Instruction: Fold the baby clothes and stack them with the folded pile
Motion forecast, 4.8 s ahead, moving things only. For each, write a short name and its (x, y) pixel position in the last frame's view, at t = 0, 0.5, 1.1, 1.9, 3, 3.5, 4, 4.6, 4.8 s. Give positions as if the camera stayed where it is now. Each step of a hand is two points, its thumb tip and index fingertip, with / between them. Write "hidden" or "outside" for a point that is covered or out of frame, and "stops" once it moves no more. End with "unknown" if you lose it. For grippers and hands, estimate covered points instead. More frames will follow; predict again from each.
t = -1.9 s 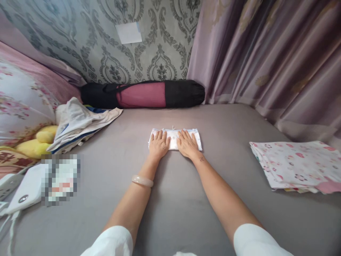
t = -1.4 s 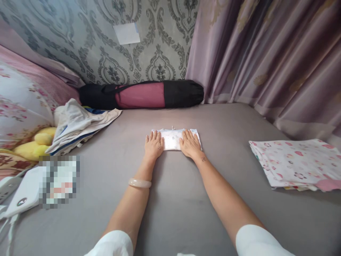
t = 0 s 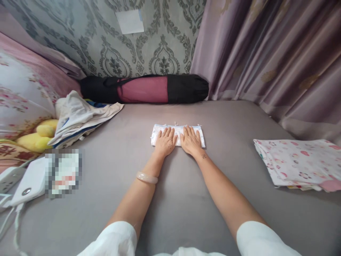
left hand: (176, 136)/(174, 129) (157, 134)/(158, 128) (150, 132)/(152, 127) (146, 130)/(149, 125) (125, 128)/(135, 119) (163, 132)/(166, 128) (164, 136)/(170, 134) (175, 137)/(174, 131) (176, 138)/(175, 131)
right hand: (182, 134)/(185, 128) (175, 134)/(177, 128) (167, 135)/(170, 127) (159, 133)/(163, 125) (151, 134)/(153, 126) (165, 133)/(167, 126) (173, 132)/(175, 125) (180, 132)/(183, 126) (180, 132)/(183, 127)

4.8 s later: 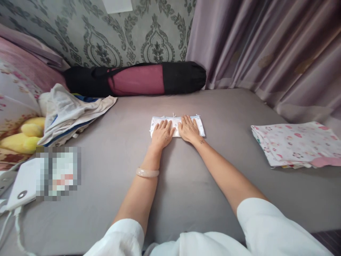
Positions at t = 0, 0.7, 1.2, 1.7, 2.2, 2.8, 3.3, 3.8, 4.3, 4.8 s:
white printed baby garment with blue trim: (177, 127) (179, 126) (178, 127) (178, 126) (183, 133) (180, 141) stops
left hand: (175, 129)/(174, 123) (169, 124)/(169, 125) (162, 122)/(162, 120) (160, 116)/(160, 113) (158, 132)/(164, 129) (169, 139)/(172, 133) (179, 137)/(177, 130) (178, 137)/(174, 129) (174, 136)/(170, 129) (171, 136)/(166, 129)
right hand: (179, 123)/(182, 117) (189, 122)/(191, 119) (191, 119)/(191, 118) (196, 117)/(193, 113) (208, 130)/(200, 130) (190, 139)/(185, 132) (181, 139)/(180, 129) (183, 138)/(183, 129) (187, 137)/(189, 128) (190, 136)/(192, 128)

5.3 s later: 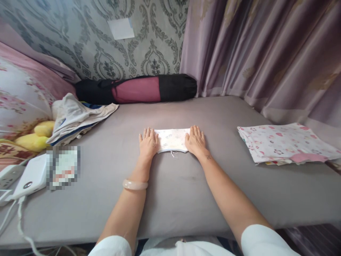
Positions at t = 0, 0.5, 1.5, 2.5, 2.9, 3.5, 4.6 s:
left hand: (157, 135)/(154, 130) (157, 135)/(151, 130) (144, 126)/(151, 126) (127, 129)/(137, 125) (126, 130)/(135, 125) (121, 130)/(133, 126) (166, 138)/(169, 135)
right hand: (188, 135)/(191, 128) (188, 134)/(193, 128) (166, 136)/(169, 129) (156, 137)/(162, 130) (152, 138)/(157, 130) (146, 138)/(150, 130) (170, 136)/(173, 129)

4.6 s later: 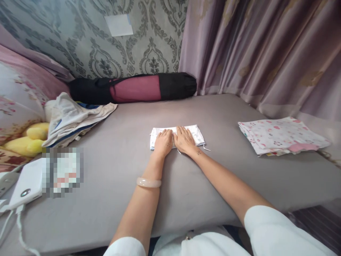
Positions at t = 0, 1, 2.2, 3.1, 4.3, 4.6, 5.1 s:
white printed baby garment with blue trim: (176, 138) (176, 138) (176, 138) (175, 137) (195, 133) (244, 126) (295, 126)
left hand: (171, 136)/(173, 132) (178, 137)/(176, 129) (158, 129)/(157, 123) (151, 132)/(148, 131) (176, 123)/(170, 124) (222, 120)/(214, 119) (276, 125)/(268, 128)
right hand: (175, 134)/(177, 127) (183, 133)/(184, 125) (171, 133)/(174, 125) (187, 125)/(184, 124) (215, 129)/(215, 131) (272, 126)/(267, 124) (329, 116)/(322, 119)

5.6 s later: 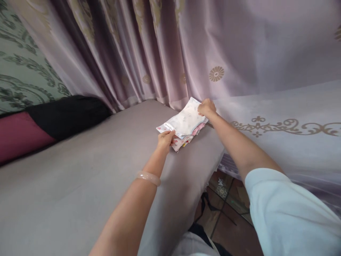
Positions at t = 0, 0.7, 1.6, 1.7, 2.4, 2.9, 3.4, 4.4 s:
white printed baby garment with blue trim: (184, 122) (175, 126) stops
left hand: (176, 129)/(175, 133) (130, 161)/(129, 160) (60, 207)/(61, 212) (51, 203)/(51, 207) outside unknown
right hand: (199, 105)/(198, 109) (191, 113)/(189, 114) (169, 120)/(175, 113) (160, 123)/(164, 112) (105, 179)/(108, 166) (102, 181)/(106, 168) (103, 180)/(105, 168) (91, 175)/(92, 169)

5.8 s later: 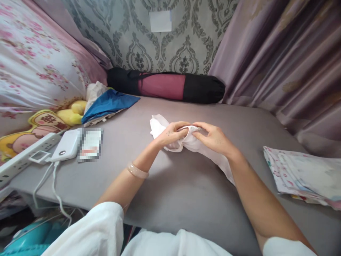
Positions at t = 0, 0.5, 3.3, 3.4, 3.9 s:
pale pink long-sleeved baby shirt: (191, 141) (192, 137) (205, 135) (201, 139) (196, 123)
left hand: (190, 129)/(190, 130) (170, 139)/(167, 146) (175, 65)/(166, 64) (172, 66)/(164, 66) (176, 58)/(167, 68)
right hand: (195, 132)/(192, 125) (203, 123)/(203, 123) (275, 85)/(273, 85) (275, 88)/(268, 91) (271, 71)/(257, 83)

